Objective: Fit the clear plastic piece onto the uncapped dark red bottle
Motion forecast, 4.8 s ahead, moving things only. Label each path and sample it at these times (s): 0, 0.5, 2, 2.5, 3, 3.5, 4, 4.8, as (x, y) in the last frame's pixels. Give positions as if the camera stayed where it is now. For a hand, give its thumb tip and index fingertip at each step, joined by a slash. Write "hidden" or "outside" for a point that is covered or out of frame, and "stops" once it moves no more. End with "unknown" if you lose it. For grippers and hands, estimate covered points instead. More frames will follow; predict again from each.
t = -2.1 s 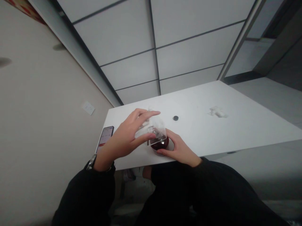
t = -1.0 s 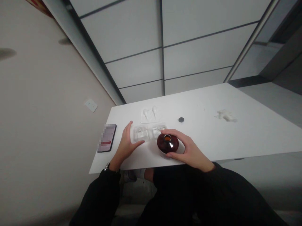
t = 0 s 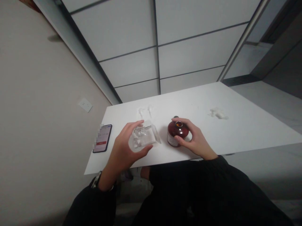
dark red round bottle: (177, 133) (173, 135) (160, 145) stops
clear square bottle: (144, 136) (140, 154) (139, 142) (136, 139) stops
left hand: (150, 144)/(144, 123) (145, 161)/(136, 142) (141, 153)/(140, 128) (140, 151)/(142, 129) stops
right hand: (174, 135)/(173, 122) (169, 139)/(168, 124) (155, 160)/(154, 133) stops

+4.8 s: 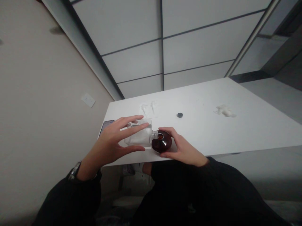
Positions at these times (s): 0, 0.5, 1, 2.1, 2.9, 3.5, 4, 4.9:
clear square bottle: (140, 134) (141, 134) (141, 134) (143, 133) (145, 131) (148, 130) (151, 129) (157, 130)
left hand: (144, 147)/(148, 125) (143, 146)/(148, 126) (145, 147)/(148, 127) (145, 146)/(148, 129) (147, 144)/(152, 128) (150, 145)/(154, 128) (151, 143)/(157, 129) (157, 142)/(164, 130)

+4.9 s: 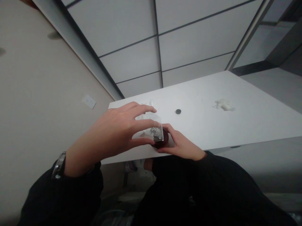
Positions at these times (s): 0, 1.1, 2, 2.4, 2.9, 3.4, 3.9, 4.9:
clear square bottle: (151, 126) (160, 126) (116, 140) (126, 138) (134, 129) (141, 128) (149, 126) (157, 124)
left hand: (151, 138)/(158, 127) (163, 132)/(167, 133) (103, 149)/(97, 126) (114, 145)/(115, 125) (137, 139)/(124, 116) (145, 141)/(136, 108) (150, 139)/(152, 105) (158, 135)/(168, 108)

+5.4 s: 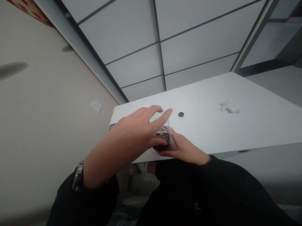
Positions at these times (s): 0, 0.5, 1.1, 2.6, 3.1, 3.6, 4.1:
dark red round bottle: (163, 144) (163, 144) (163, 144) (165, 138) stops
clear square bottle: (160, 129) (162, 128) (162, 128) (144, 109) (151, 113) (155, 123) (156, 125)
left hand: (161, 135)/(171, 111) (162, 134)/(170, 111) (162, 134)/(171, 111) (145, 117)/(137, 101) (152, 121)/(146, 108) (156, 132)/(154, 120) (141, 131)/(141, 123)
right hand: (159, 154)/(158, 133) (158, 154)/(158, 136) (159, 155)/(159, 137) (163, 151)/(162, 127) (175, 153)/(167, 130) (179, 152)/(169, 132) (166, 152)/(162, 125)

